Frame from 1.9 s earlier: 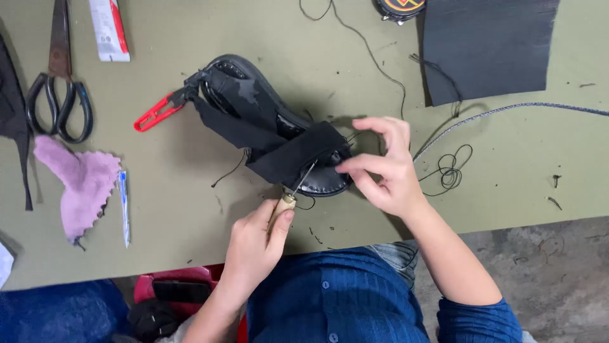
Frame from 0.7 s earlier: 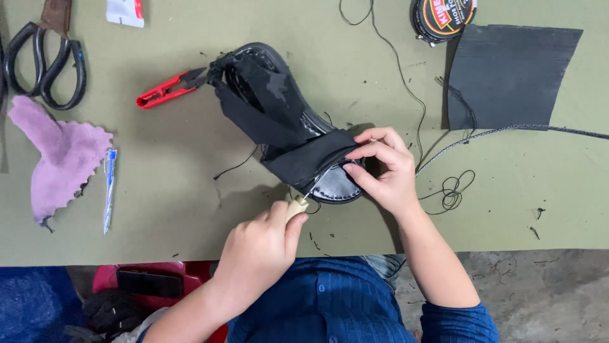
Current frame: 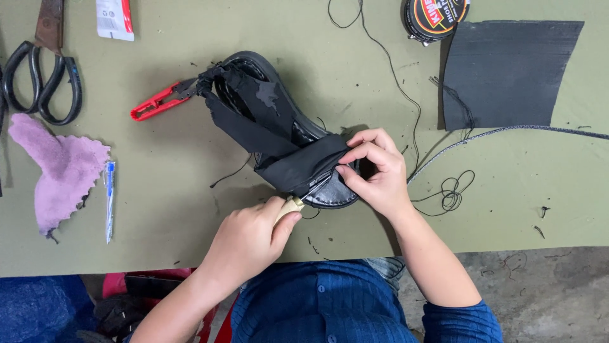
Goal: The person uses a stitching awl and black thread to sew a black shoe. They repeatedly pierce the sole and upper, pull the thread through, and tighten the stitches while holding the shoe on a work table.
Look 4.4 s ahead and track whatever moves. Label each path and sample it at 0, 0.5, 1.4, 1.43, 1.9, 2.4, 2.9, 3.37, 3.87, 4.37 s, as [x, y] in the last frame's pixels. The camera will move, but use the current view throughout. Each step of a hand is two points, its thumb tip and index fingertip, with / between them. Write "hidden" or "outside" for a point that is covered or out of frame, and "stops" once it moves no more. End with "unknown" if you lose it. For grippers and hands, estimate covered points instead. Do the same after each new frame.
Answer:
black sandal: [277, 131] [277, 129] [277, 128] [277, 128] [278, 129] [283, 130] [292, 135] [290, 161] [239, 194] [229, 198]
wooden-handled stitching awl: [296, 202] [293, 198] [292, 198] [292, 198] [293, 198] [57, 272] [236, 122] [303, 94] [235, 155] [239, 168]
black sewing thread: [326, 174] [325, 175] [325, 175] [325, 175] [328, 177] [247, 195] [263, 221] [359, 174] [285, 259] [331, 249]
left hand: [294, 216]/[275, 223] [291, 210]/[283, 212] [289, 210]/[286, 214] [289, 209]/[286, 214] [292, 209]/[288, 215] [66, 298]/[94, 275] [240, 135]/[246, 94] [289, 102]/[295, 91] [227, 156]/[233, 155] [239, 169]/[226, 178]
right hand: [339, 165]/[343, 163] [339, 164]/[343, 159] [340, 164]/[345, 159] [340, 164]/[344, 159] [339, 164]/[344, 159] [343, 164]/[348, 164] [372, 162]/[369, 151] [376, 160]/[371, 168] [323, 234]/[326, 250] [495, 231]/[483, 246]

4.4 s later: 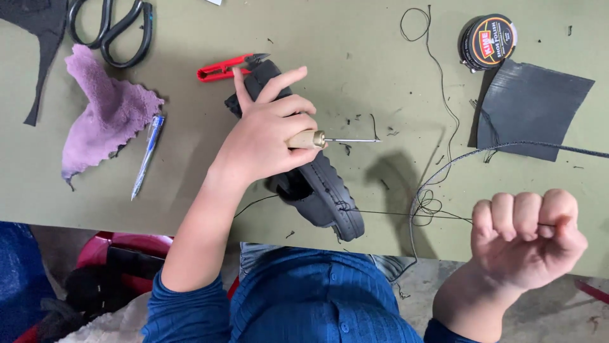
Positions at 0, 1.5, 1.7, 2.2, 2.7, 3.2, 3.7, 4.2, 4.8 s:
black sandal: [303, 167] [311, 170] [313, 168] [314, 167] [319, 167] [325, 163] [353, 141] [346, 121] [349, 126]
wooden-handled stitching awl: [319, 140] [320, 143] [325, 138] [326, 141] [324, 139] [343, 125] [357, 54] [376, 196] [396, 116]
black sewing thread: [428, 215] [459, 194] [474, 193] [454, 188] [462, 195] [481, 190] [507, 194] stops
left hand: [318, 141]/[304, 148] [323, 138]/[309, 139] [329, 134]/[310, 137] [326, 136]/[310, 135] [327, 132]/[314, 138] [340, 129]/[321, 131] [371, 69]/[365, 76] [366, 192]/[396, 171] [385, 135]/[404, 105]
right hand: [564, 219]/[545, 234] [599, 251]/[608, 242] [421, 236]/[433, 196] [381, 211]/[380, 207] [382, 236]/[377, 225] [430, 197]/[436, 187] [403, 189]/[402, 182] [376, 198]/[396, 189] [403, 176]/[416, 166]

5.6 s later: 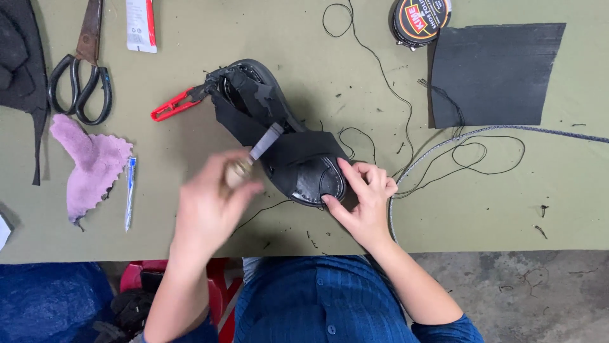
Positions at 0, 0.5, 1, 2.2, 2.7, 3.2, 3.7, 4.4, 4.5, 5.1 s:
black sandal: [279, 133] [278, 132] [280, 131] [288, 139] [286, 161] [286, 159] [291, 153] [293, 150] stops
wooden-handled stitching awl: [243, 167] [295, 195] [298, 192] [316, 178] [287, 223] [288, 234] [292, 226] [296, 217] stops
left hand: [260, 183]/[248, 156] [293, 209]/[284, 199] [294, 205]/[287, 194] [313, 192]/[299, 188] [288, 232]/[278, 221] [290, 248]/[277, 240] [294, 237]/[286, 229] [299, 221]/[296, 230] [297, 224]/[293, 230] [299, 230]/[289, 217]
right hand: [322, 197]/[340, 159] [325, 195]/[348, 160] [326, 194]/[349, 159] [339, 185]/[374, 155] [329, 227]/[330, 186] [325, 217]/[330, 165] [328, 208]/[330, 161] [332, 205]/[333, 158] stops

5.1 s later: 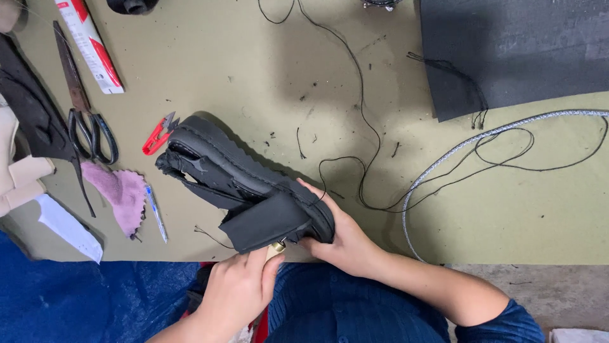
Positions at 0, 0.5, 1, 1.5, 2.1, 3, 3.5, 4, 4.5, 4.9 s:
black sandal: [247, 183] [248, 183] [241, 202] [236, 210] [235, 210] [237, 210] [253, 185] [250, 189] [248, 195] [246, 199]
wooden-handled stitching awl: [278, 247] [280, 245] [274, 264] [275, 273] [276, 271] [280, 264] [287, 261] [288, 260] [287, 263] [286, 266]
left hand: [278, 260]/[269, 244] [280, 257]/[274, 244] [271, 269]/[274, 276] [280, 276]/[279, 269] [280, 277]/[279, 263] [276, 271]/[284, 268] [282, 266]/[288, 266] [290, 269]/[291, 258] [285, 272]/[290, 262] [288, 279]/[277, 267]
right hand: [300, 239]/[300, 182] [302, 240]/[300, 183] [299, 248]/[295, 198] [297, 252]/[294, 207] [293, 250]/[294, 206] [298, 250]/[293, 209] [307, 254]/[295, 214] [310, 247]/[297, 219] [307, 248]/[293, 208] [308, 249]/[294, 210]

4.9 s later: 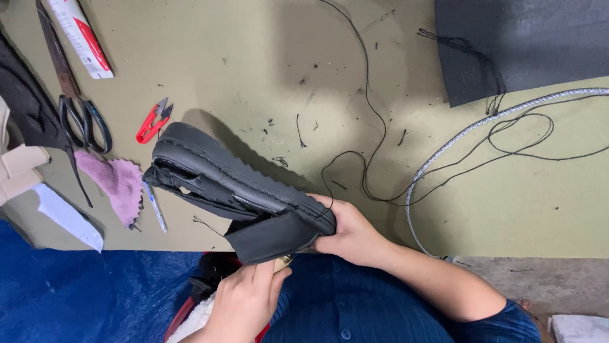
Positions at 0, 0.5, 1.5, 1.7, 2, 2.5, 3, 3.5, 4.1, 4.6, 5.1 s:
black sandal: [241, 192] [243, 189] [246, 187] [245, 187] [242, 196] [238, 197] [244, 190] [246, 186] [246, 184] [242, 193] [219, 216]
wooden-handled stitching awl: [284, 260] [284, 257] [288, 251] [286, 250] [284, 255] [285, 255] [289, 250] [290, 246] [294, 242] [281, 254] [259, 267]
left hand: [286, 273]/[274, 260] [287, 273]/[270, 251] [285, 256]/[297, 260] [284, 258]/[289, 237] [280, 260]/[286, 261] [279, 261]/[290, 260] [287, 256]/[294, 256] [293, 258]/[284, 239] [295, 250]/[298, 228] [285, 256]/[283, 262] [274, 250]/[278, 247]
right hand: [305, 244]/[291, 204] [307, 241]/[293, 205] [308, 239]/[293, 205] [307, 240]/[293, 204] [311, 245]/[291, 202] [310, 247]/[288, 205] [312, 240]/[293, 210] [314, 237]/[294, 209] [314, 235]/[296, 209] [301, 257]/[287, 206] [275, 283]/[260, 223]

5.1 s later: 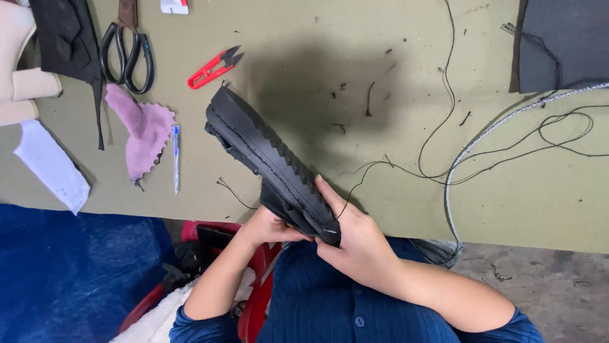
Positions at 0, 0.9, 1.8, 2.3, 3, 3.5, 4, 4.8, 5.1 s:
black sandal: [271, 167] [269, 166] [283, 156] [278, 156] [278, 155] [281, 153] [285, 150] [285, 151] [294, 145]
wooden-handled stitching awl: [297, 229] [296, 223] [301, 216] [292, 215] [296, 214] [300, 213] [313, 208] [316, 207] [338, 189]
black sewing thread: [433, 179] [433, 179] [374, 164] [349, 209] [372, 187] [367, 169] [374, 174] [375, 174] [383, 147]
left hand: [317, 212]/[318, 211] [306, 224]/[314, 209] [313, 227]/[323, 210] [306, 226]/[313, 207] [309, 224]/[314, 202] [316, 222]/[320, 204] [325, 216]/[332, 208] [324, 212]/[335, 213] [338, 193]/[355, 201]
right hand: [322, 240]/[320, 175] [321, 241]/[313, 183] [380, 196]/[357, 179] [338, 222]/[328, 216] [346, 215]/[335, 217] [333, 200]/[332, 190] [351, 205]/[344, 202] [354, 202]/[348, 189] [371, 177]/[361, 171]

